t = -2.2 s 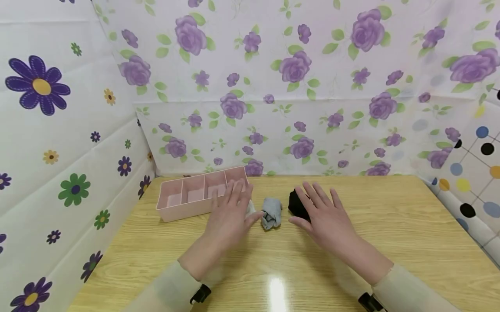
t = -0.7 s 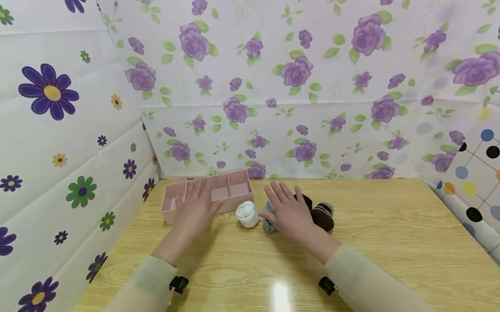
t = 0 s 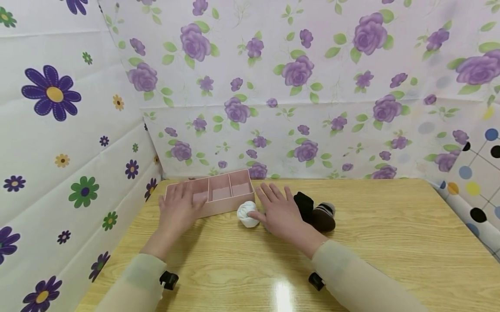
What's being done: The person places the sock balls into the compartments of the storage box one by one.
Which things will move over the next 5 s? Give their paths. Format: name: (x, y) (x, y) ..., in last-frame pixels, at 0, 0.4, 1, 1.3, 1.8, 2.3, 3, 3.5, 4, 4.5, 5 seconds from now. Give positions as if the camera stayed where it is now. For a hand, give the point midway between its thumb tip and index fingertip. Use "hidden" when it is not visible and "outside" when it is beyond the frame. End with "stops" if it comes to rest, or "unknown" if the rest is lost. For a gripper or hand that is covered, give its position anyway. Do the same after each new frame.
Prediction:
pink four-compartment storage box: (209, 197) (209, 197) (209, 197) (209, 196) (209, 196) (214, 195) (224, 193) (235, 192) (249, 190) (259, 188) (264, 189)
left hand: (198, 188) (190, 187) (181, 190) (180, 189) (181, 190) (185, 188) (195, 187) (208, 185) (222, 183) (229, 181) (234, 179)

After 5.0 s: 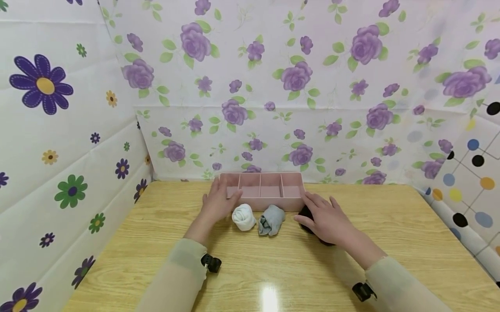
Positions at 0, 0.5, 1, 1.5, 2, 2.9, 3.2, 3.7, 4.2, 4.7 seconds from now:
brown striped sock ball: (327, 236) (327, 236) (327, 236) (327, 236) (327, 236) (327, 236) (325, 233) (326, 233) (329, 233) (329, 218)
right hand: (295, 204) (297, 205) (299, 205) (310, 205) (323, 215) (325, 225) (324, 227) (323, 227) (325, 226) (325, 214)

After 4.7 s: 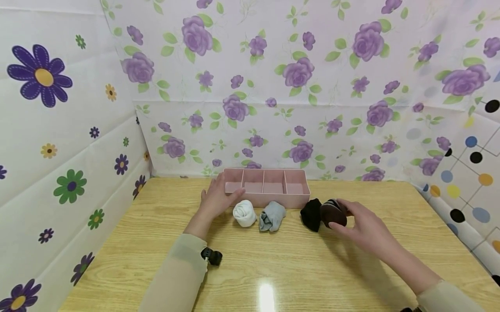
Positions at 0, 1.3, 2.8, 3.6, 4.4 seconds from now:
brown striped sock ball: (334, 213) (310, 183) (297, 179) (294, 185) (294, 185)
right hand: (326, 210) (305, 181) (293, 177) (293, 176) (301, 182)

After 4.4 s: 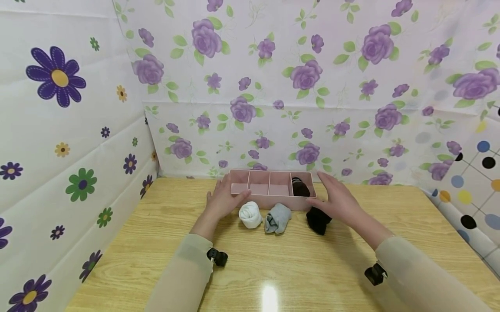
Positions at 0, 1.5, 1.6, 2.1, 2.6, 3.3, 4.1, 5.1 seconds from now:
black sock ball: (319, 219) (320, 217) (320, 217) (319, 216) (319, 217) (322, 217) (321, 206) (303, 189)
right hand: (308, 185) (315, 211) (314, 211) (312, 211) (313, 211) (316, 211) (315, 200) (299, 185)

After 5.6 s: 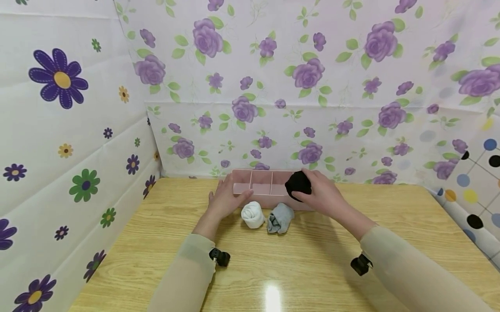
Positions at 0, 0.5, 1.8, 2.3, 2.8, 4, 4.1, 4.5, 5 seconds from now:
black sock ball: (298, 185) (292, 182) (284, 181) (281, 188) stops
right hand: (294, 180) (288, 177) (280, 176) (280, 176) (282, 178) (292, 194) (292, 196) (292, 202) (288, 209)

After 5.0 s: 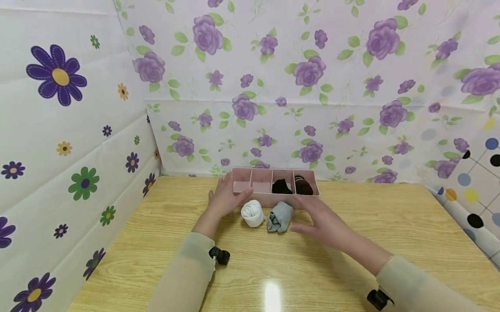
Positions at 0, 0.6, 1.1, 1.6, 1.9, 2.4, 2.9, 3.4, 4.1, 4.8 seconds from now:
gray sock ball: (280, 218) (280, 218) (279, 217) (281, 221) (282, 222) (283, 223) (285, 225) (287, 222) (289, 210) (283, 188)
right hand: (288, 208) (281, 215) (278, 214) (277, 218) (278, 216) (276, 218) (279, 220) (281, 217) (284, 207) (278, 186)

